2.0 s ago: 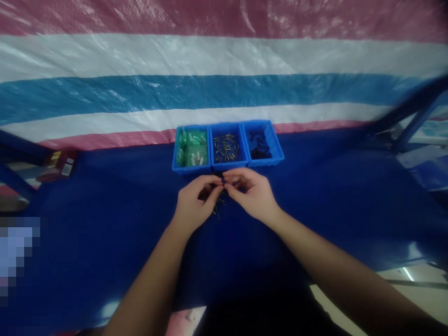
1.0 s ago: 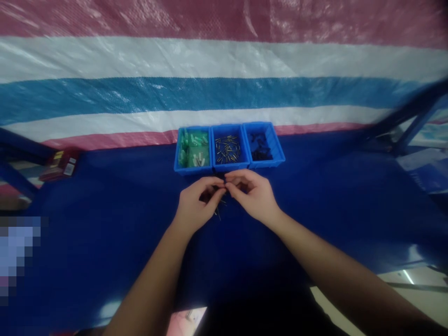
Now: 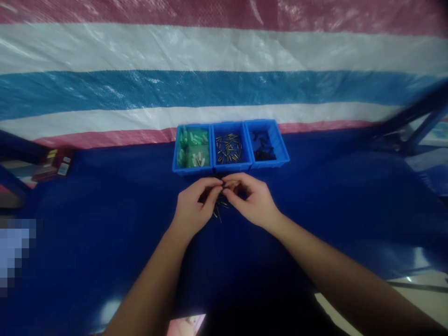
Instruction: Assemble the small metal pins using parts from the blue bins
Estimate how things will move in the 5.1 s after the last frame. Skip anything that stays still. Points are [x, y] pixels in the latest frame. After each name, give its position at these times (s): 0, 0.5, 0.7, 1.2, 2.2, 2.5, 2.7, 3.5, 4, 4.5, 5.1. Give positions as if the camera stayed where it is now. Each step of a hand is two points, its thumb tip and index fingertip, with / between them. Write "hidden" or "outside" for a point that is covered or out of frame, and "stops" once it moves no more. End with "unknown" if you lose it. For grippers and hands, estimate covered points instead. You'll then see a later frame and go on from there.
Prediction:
right hand: [225, 192]/[222, 182] [227, 188]/[226, 185] [226, 189]/[224, 185] [227, 188]/[223, 185] [225, 187]/[223, 184] [224, 189]/[221, 184] [224, 189]/[221, 185] [227, 189]/[221, 187] [225, 187]/[221, 191] [223, 189]/[223, 186] [224, 189]/[224, 183]

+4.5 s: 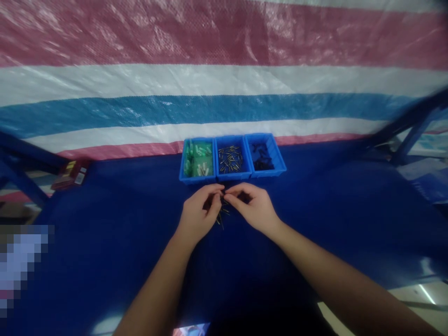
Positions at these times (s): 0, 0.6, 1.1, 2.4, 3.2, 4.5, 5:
right hand: [225, 196]/[226, 193] [226, 196]/[226, 191] [240, 178]/[243, 190] [233, 200]/[226, 195] [229, 192]/[233, 192] [228, 196]/[226, 191] [228, 194]/[227, 192]

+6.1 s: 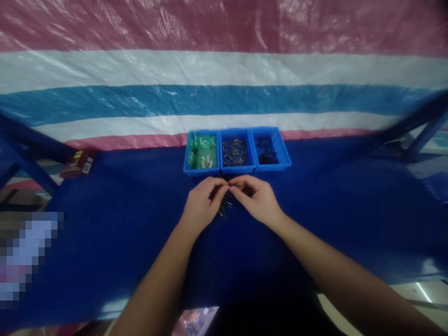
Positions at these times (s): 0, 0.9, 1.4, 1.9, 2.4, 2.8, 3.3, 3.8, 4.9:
left hand: [225, 187]/[227, 186] [224, 188]/[225, 189] [231, 194]/[232, 191] stops
right hand: [231, 188]/[229, 184] [231, 189]/[227, 189] [238, 191]/[234, 193] [237, 193]/[234, 191] [238, 194]/[234, 190] [238, 192]/[235, 191] [238, 195]/[235, 192] [237, 195]/[235, 191] [238, 191]/[234, 190]

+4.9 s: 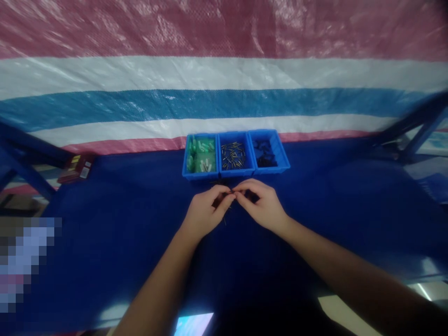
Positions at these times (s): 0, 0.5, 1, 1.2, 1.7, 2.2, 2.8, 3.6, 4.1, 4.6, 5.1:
left hand: [231, 197]/[231, 195] [230, 197]/[232, 192] [230, 196]/[230, 187] [229, 194]/[229, 196] [227, 193]/[229, 192] [229, 195]/[229, 194] [228, 194]/[230, 197] [219, 189]/[222, 184] [220, 188]/[223, 183] [226, 193]/[228, 188] [228, 194]/[230, 190]
right hand: [237, 194]/[233, 193] [234, 193]/[235, 193] [236, 192]/[235, 189] [236, 193]/[235, 189] [236, 193]/[234, 189] [236, 192]/[235, 189] [257, 170]/[257, 166] [233, 207]/[221, 200] [235, 202]/[228, 203] [242, 194]/[236, 193] [241, 193]/[239, 191]

